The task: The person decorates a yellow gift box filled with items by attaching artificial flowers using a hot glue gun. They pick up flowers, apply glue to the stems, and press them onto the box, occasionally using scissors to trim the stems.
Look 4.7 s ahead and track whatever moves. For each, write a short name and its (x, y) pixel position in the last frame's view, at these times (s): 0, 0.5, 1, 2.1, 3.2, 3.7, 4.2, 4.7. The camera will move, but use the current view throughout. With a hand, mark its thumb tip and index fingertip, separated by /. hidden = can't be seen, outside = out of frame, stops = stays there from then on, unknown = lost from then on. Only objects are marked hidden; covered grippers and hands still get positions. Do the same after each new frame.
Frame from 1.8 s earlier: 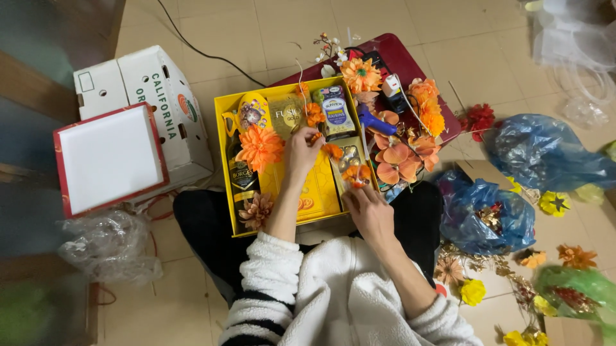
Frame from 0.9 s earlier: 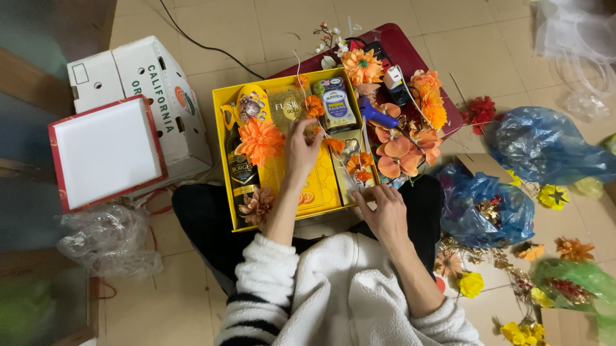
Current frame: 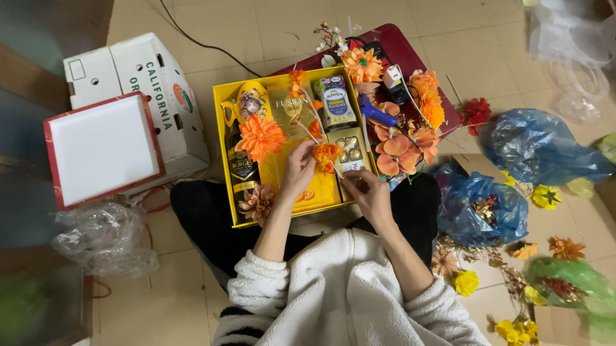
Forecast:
long orange blossom branch: (308, 111) (314, 105) (300, 99) stops
green-handled scissors: hidden hidden hidden (386, 159) (446, 186) (410, 159) (374, 175) (359, 171)
left hand: (314, 159)/(323, 142) (336, 169)/(329, 156) (313, 153)/(304, 145) (310, 153)/(308, 149) (309, 147)/(306, 141) (312, 148)/(304, 144) (312, 145)/(307, 145) (321, 156)/(311, 160)
right hand: (342, 183)/(343, 176) (345, 175)/(348, 164) (388, 165)/(384, 160) (383, 168)/(386, 165) (440, 203)/(440, 186) (390, 164)/(400, 164) (380, 188)/(394, 172) (367, 183)/(381, 162)

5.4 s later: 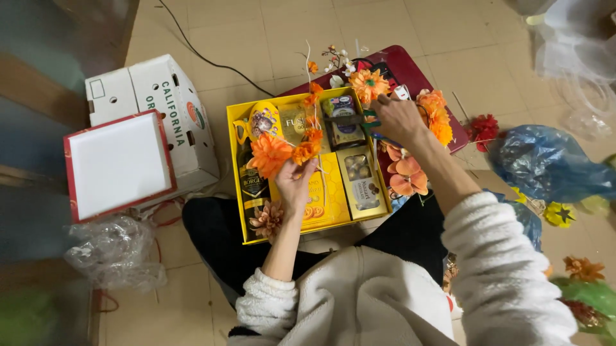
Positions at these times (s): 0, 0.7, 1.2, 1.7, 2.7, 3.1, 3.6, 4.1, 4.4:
long orange blossom branch: (312, 106) (302, 114) stops
small orange flower on short stem: hidden (347, 180) (365, 191) (363, 194) (362, 190) (363, 196) (363, 201) (362, 198) (361, 196)
green-handled scissors: (358, 119) (331, 116) stops
left hand: (316, 161)/(308, 154) (359, 193)/(350, 172) (349, 189)/(350, 182) (348, 195)/(349, 189) (349, 194)/(353, 186) (347, 193)/(353, 194) (351, 205)/(355, 204) (328, 182)/(330, 179) (345, 197)/(350, 191)
right hand: (369, 127)/(375, 108) (362, 206)/(364, 196) (385, 210)/(383, 204) (384, 205)/(383, 202) (387, 203)/(383, 194) (384, 208)/(384, 204) stops

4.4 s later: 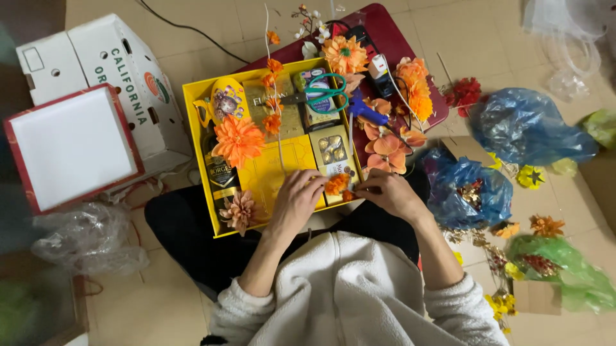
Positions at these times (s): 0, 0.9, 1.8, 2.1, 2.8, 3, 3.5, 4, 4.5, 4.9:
small orange flower on short stem: (336, 184) (333, 172) (332, 174) (337, 173) (338, 184) (326, 177) (265, 155) (262, 155) (267, 147) (270, 151)
green-handled scissors: (305, 97) (305, 97) (305, 97) (305, 97) (305, 97) (305, 97) (305, 97) (312, 101) (338, 210) (313, 205)
left hand: (319, 185)/(324, 180) (317, 175)/(316, 173) (318, 177)/(319, 170) (312, 169)/(283, 150) (331, 190)/(331, 176) (328, 182)/(321, 166) (267, 163)/(261, 161) (261, 164)/(257, 159) (265, 158)/(262, 158) (268, 162)/(264, 161)
right hand: (357, 195)/(361, 190) (355, 188)/(356, 187) (350, 183)/(348, 180) (349, 179)/(350, 175) (346, 187)/(345, 190) (342, 182)/(341, 181) (334, 138)/(331, 133) (339, 108)/(331, 89) (332, 218)/(328, 226) (304, 221)/(319, 221)

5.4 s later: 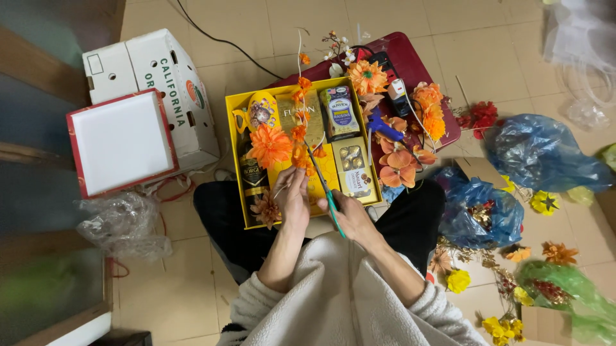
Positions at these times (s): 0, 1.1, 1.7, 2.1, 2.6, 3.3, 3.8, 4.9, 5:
small orange flower on short stem: (301, 158) (322, 181) (334, 180) stops
green-handled scissors: (328, 195) (338, 122) stops
blue hot glue gun: (382, 127) (378, 114) (416, 112) (463, 81) (440, 97) (391, 165) (398, 166) (388, 162) (386, 164)
left hand: (302, 170)/(297, 169) (317, 187)/(311, 182) (326, 186)/(322, 181) stops
right hand: (319, 202)/(333, 214) (378, 121)/(378, 116) (414, 131)/(414, 123) (453, 99)/(451, 92) (433, 109)/(434, 122) (392, 179)/(412, 192) (399, 179)/(417, 191) (387, 181)/(405, 178) (387, 183)/(402, 178)

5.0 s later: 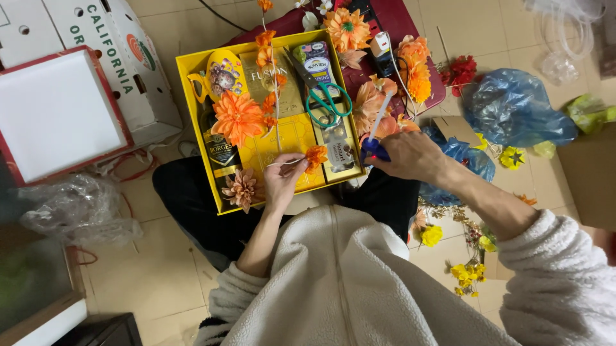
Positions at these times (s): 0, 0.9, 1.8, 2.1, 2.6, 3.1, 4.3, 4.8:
small orange flower on short stem: (316, 157) (316, 156) (356, 166) (355, 167) (359, 164) (355, 165) (354, 166) (360, 169)
blue hot glue gun: (373, 149) (374, 151) (404, 140) (405, 140) (408, 136) (407, 136) (414, 134) (397, 142)
left hand: (307, 163)/(302, 157) (307, 162)/(303, 156) (349, 170)/(346, 164) (338, 165)/(327, 140) (353, 170)/(356, 166) (342, 159)/(351, 155) (325, 155)/(331, 150) (337, 182)/(351, 173)
right hand: (371, 162)/(387, 155) (373, 163)/(392, 158) (405, 141)/(414, 173) (404, 142)/(413, 174) (407, 139)/(413, 174) (407, 138)/(410, 173) (418, 134)/(407, 166) (401, 144)/(394, 173)

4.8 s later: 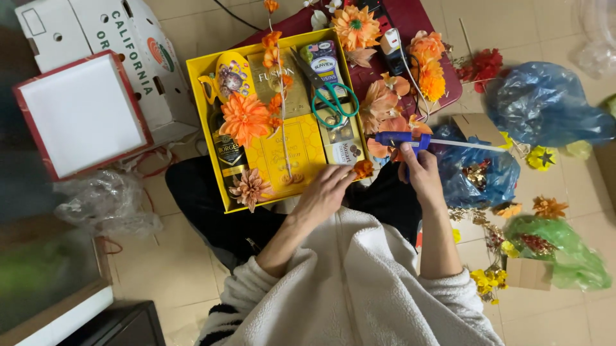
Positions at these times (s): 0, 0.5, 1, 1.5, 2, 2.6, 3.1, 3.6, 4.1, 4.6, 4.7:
blue hot glue gun: (401, 140) (371, 153) (377, 151) (379, 151) (379, 152) (380, 151) (380, 152) (381, 151) (381, 152) (385, 150) (386, 149)
left hand: (340, 182)/(355, 173) (322, 161)/(320, 159) (324, 162)/(325, 161) (320, 166)/(331, 164) (327, 169)/(329, 170) (325, 166)/(326, 167) (328, 167)/(327, 168) (332, 165)/(332, 154) (334, 162)/(327, 158) (342, 168)/(349, 165) (344, 169)/(356, 163)
right hand: (405, 143)/(399, 173) (369, 159)/(376, 182) (376, 158)/(381, 182) (378, 158)/(383, 183) (377, 157)/(383, 185) (379, 158)/(385, 185) (379, 158)/(383, 184) (379, 157)/(384, 185) (380, 157)/(386, 185) stops

